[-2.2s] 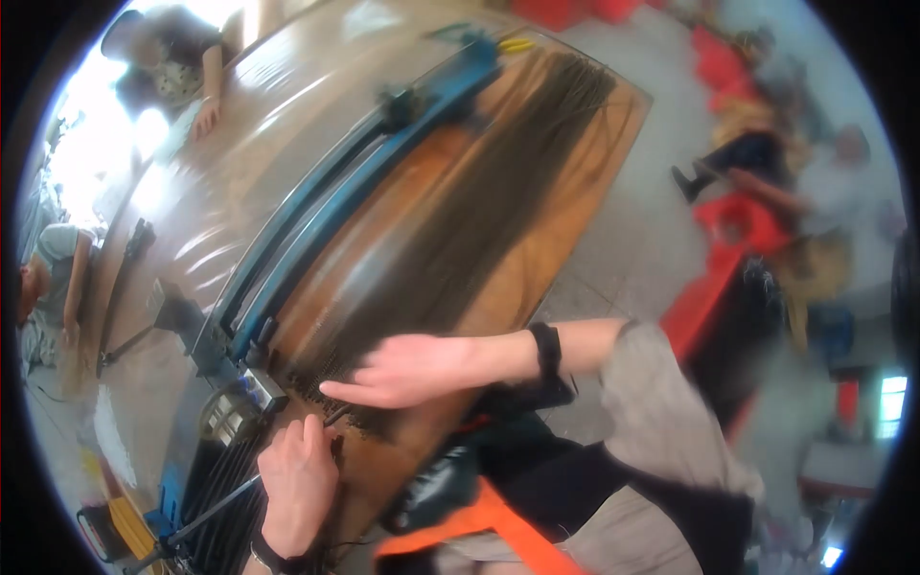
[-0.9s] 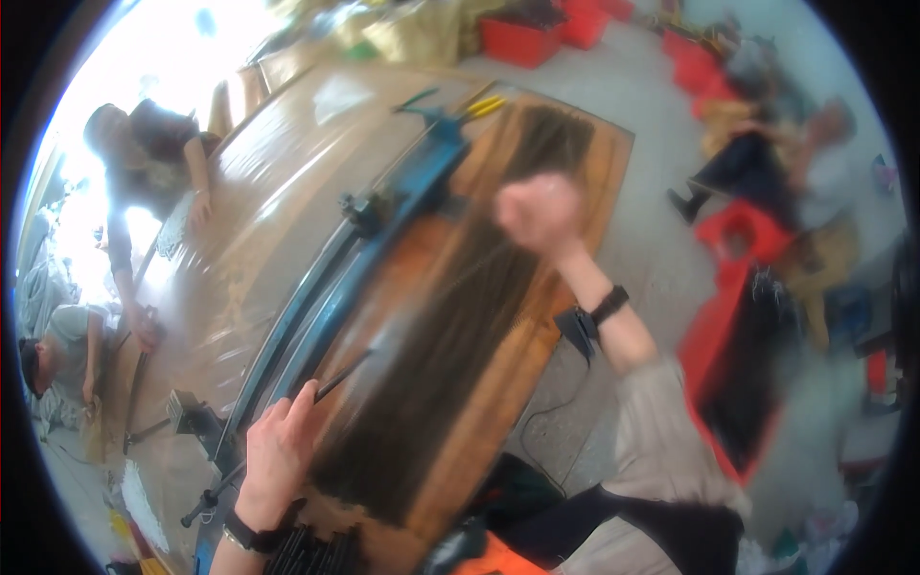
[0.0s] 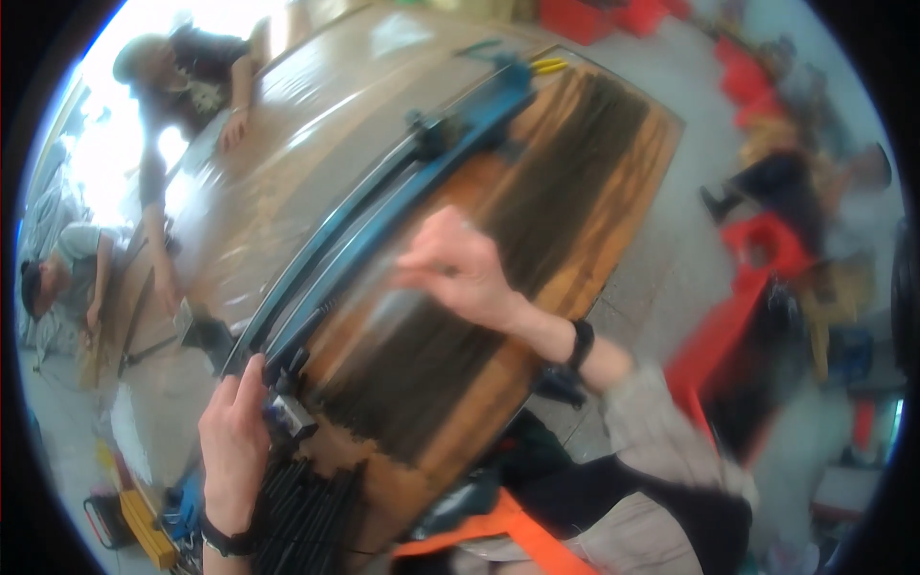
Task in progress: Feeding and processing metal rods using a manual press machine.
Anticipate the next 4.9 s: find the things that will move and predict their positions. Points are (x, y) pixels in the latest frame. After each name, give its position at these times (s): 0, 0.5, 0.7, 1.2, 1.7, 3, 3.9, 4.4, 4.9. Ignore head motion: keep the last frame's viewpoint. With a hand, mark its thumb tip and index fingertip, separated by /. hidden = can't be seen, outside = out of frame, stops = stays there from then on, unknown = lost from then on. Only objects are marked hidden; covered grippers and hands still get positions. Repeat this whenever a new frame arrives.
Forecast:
black metal tube: (237, 414) (230, 435) (154, 447) (204, 499) (208, 476) (232, 394) (204, 385) (156, 340) (156, 340)
black metal tube: hidden hidden hidden hidden hidden hidden hidden (247, 484) (277, 498)
long thin metal spring: (402, 280) (333, 310) (279, 322) (185, 344) (200, 358) hidden hidden hidden hidden
left hand: (254, 394)/(261, 355) (217, 437)/(212, 405) (145, 467)/(129, 444) (181, 517)/(165, 499) (183, 500)/(167, 482) (218, 383)/(219, 389) (203, 386)/(200, 388) (271, 457)/(262, 453) (287, 496)/(284, 475)
right hand: (394, 280)/(389, 263) (345, 302)/(326, 283) (339, 282)/(331, 267) (207, 364)/(210, 354) (225, 355)/(226, 359) (363, 310)/(345, 294) (364, 356)/(359, 337) (368, 381)/(375, 361) (364, 445)/(366, 432)

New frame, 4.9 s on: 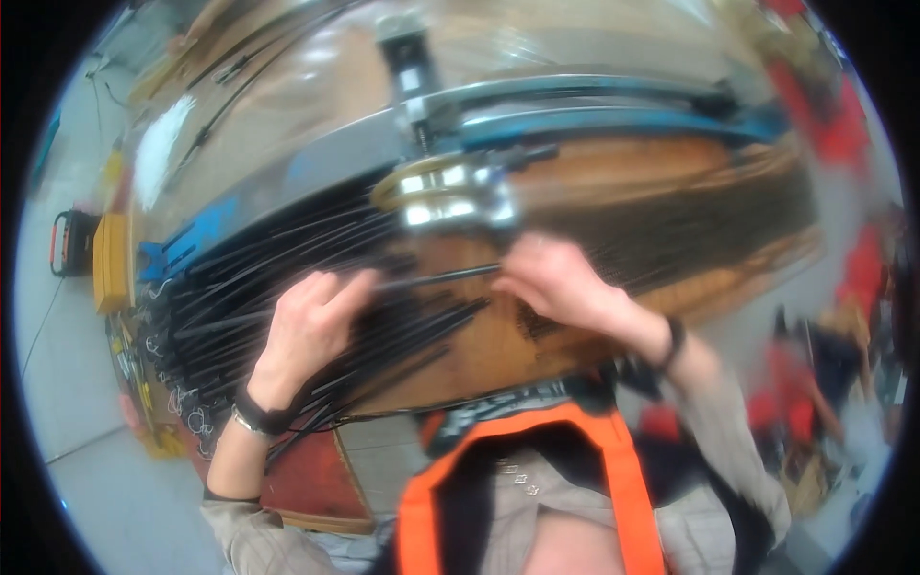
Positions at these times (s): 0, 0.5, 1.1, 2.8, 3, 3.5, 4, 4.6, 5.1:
black metal tube: (338, 296) (345, 297) (295, 328) (573, 162) (547, 150) (164, 157) (138, 242) (258, 171) (251, 165)
long thin metal spring: (604, 256) (600, 255) hidden (631, 166) (631, 149) (462, 54) (346, 85) hidden hidden
left hand: (350, 300)/(372, 272) (351, 296)/(372, 269) (396, 280)/(419, 249) (377, 188)/(421, 142) (383, 196)/(422, 152) (180, 187)/(178, 156) (191, 233)/(185, 209) (348, 131)/(345, 130) (370, 125)/(359, 129)
right hand: (501, 291)/(509, 278) (511, 275)/(505, 255) (546, 241)/(533, 220) (622, 170)/(621, 123) (597, 173)/(598, 124) (479, 83)/(473, 77) (366, 103)/(361, 100) (684, 89)/(684, 89) (682, 92)/(682, 89)

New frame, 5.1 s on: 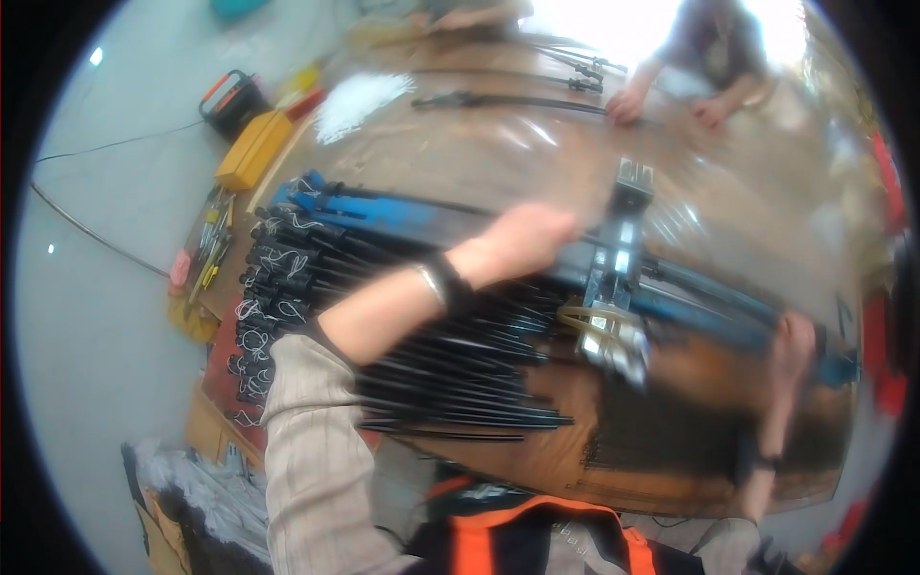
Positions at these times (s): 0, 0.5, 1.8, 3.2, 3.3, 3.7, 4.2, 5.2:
black metal tube: (482, 213) (546, 220) (651, 164) (651, 164) (651, 164) (651, 164) (651, 164) hidden
black metal tube: hidden hidden (484, 336) (527, 389) (519, 392) (582, 356) (546, 364) (533, 387)
long thin metal spring: hidden hidden hidden (680, 439) (674, 440) (709, 389) (667, 395) (667, 431)
left hand: (568, 238)/(558, 235) (563, 231)/(555, 230) (532, 355)/(530, 348) (586, 413)/(571, 413) (583, 414)/(575, 411) (615, 374)/(636, 363) (575, 376)/(605, 365) (572, 399)/(601, 392)
right hand: (784, 321)/(784, 319) (692, 360)/(699, 340) (624, 374)/(631, 362) (632, 420)/(631, 380) (628, 421)/(626, 381) (676, 389)/(700, 355) (642, 408)/(648, 403) (621, 412)/(642, 388)

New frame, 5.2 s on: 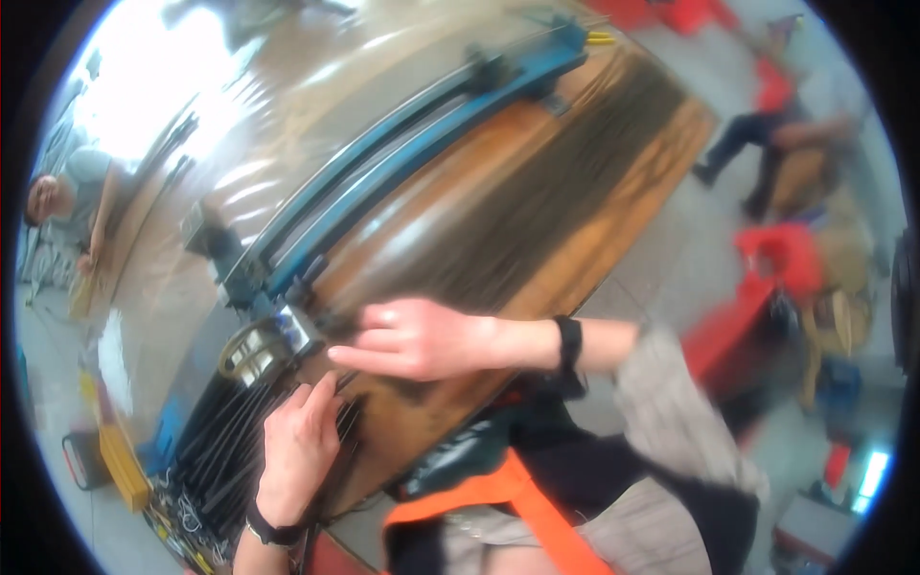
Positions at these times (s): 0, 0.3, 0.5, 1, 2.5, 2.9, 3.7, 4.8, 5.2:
black metal tube: (280, 438) (250, 323) (284, 267) (340, 218) (210, 338) (129, 369) (149, 466) (180, 375) (187, 363)
long thin metal spring: (424, 323) (449, 220) (497, 167) (561, 135) (406, 220) (409, 178) (181, 296) hidden hidden
left hand: (325, 403)/(332, 376) (285, 312)/(305, 262) (324, 262)/(351, 208) (380, 239)/(396, 205) (250, 323)/(262, 288) (140, 365)/(135, 348) (158, 452)/(151, 442) (230, 306)/(226, 319) (226, 311)/(222, 324)
right hand: (371, 362)/(337, 343) (446, 215)/(433, 174) (478, 173)/(471, 137) (565, 112)/(570, 101) (394, 228)/(383, 210) (403, 188)/(399, 171) (189, 307)/(190, 297) (442, 105)/(445, 102) (403, 171)/(383, 155)

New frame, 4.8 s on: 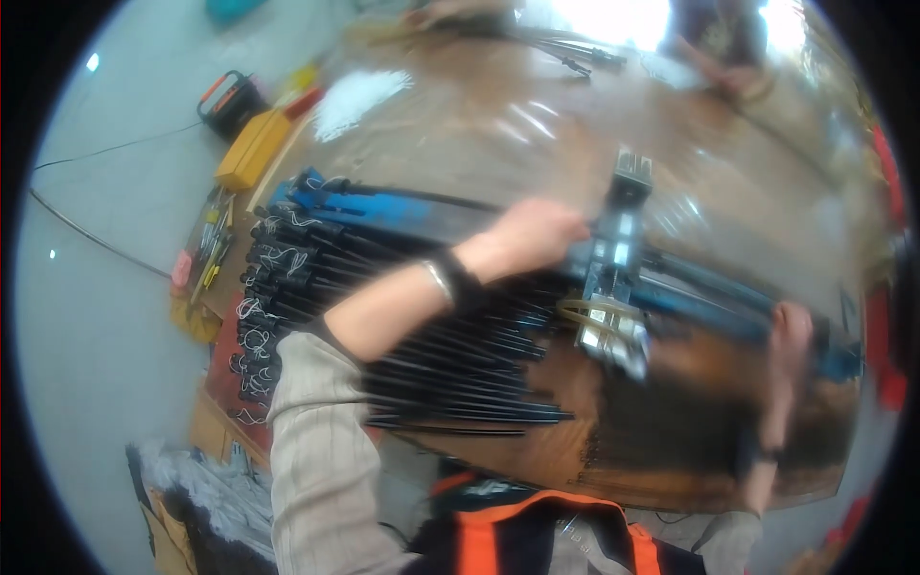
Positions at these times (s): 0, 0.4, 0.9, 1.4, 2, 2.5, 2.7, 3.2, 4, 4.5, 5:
black metal tube: (482, 208) (508, 216) (531, 223) (508, 186) (549, 149) (549, 149) (549, 149) (549, 149) hidden hidden hidden
black metal tube: hidden hidden hidden hidden (433, 377) (485, 400) (491, 404) (574, 350) (690, 334) (643, 304) (590, 289)
long thin metal spring: hidden hidden hidden hidden (668, 439) (687, 442) (657, 445) (711, 412) (776, 393) (727, 374) (706, 360)
left hand: (581, 237)/(562, 235) (573, 233)/(554, 232) (567, 229)/(555, 230) (527, 189)/(530, 183) (473, 376)/(470, 370) (513, 405)/(518, 400) (520, 410)/(523, 406) (579, 376)/(596, 367) (697, 345)/(718, 342) (656, 310)/(680, 309) (599, 305)/(637, 299)
right hand: (777, 312)/(779, 312) (740, 324)/(745, 304) (673, 351)/(682, 334) (657, 438)/(671, 424) (592, 434)/(606, 425) (587, 424)/(591, 409) (589, 433)/(593, 405) (676, 404)/(690, 383) (791, 379)/(801, 375) (720, 373)/(738, 350) (700, 358)/(701, 347)

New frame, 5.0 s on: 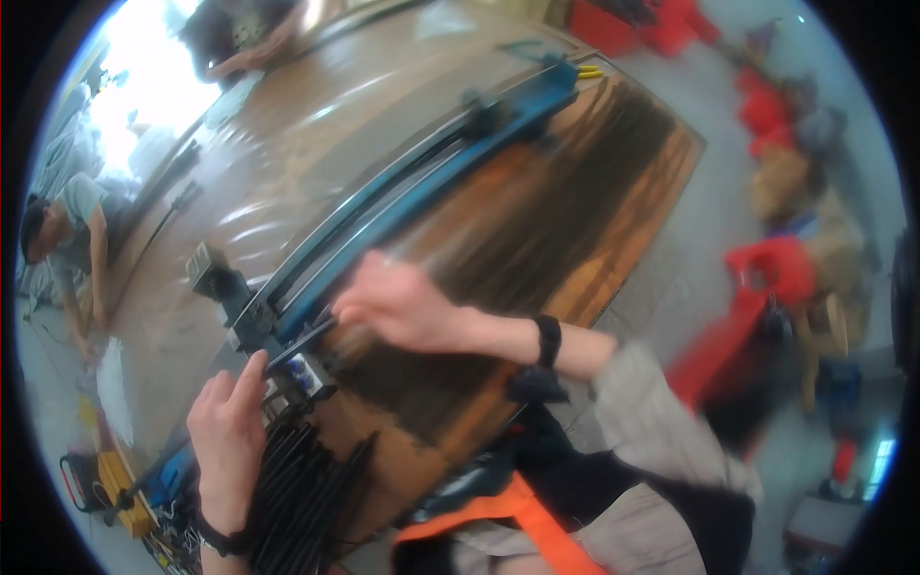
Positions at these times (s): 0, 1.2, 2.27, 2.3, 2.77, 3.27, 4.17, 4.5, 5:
black metal tube: (223, 402) (172, 491) (149, 435) (150, 444) (195, 401) (199, 395) (208, 350) (182, 389) (154, 368)
long thin metal spring: (359, 302) (204, 341) (265, 261) (276, 263) hidden hidden hidden hidden hidden
left hand: (248, 393)/(254, 359) (173, 491)/(159, 475) (155, 425)/(147, 410) (159, 428)/(151, 413) (231, 347)/(229, 351) (235, 344)/(231, 355) (220, 336)/(218, 343) (209, 395)/(204, 395) (265, 443)/(258, 437)
right hand: (348, 312)/(344, 301) (214, 346)/(217, 341) (317, 238)/(311, 244) (328, 226)/(322, 233) (408, 168)/(410, 164) (400, 189)/(381, 176) (365, 329)/(357, 310) (418, 394)/(408, 380) (362, 420)/(358, 410)

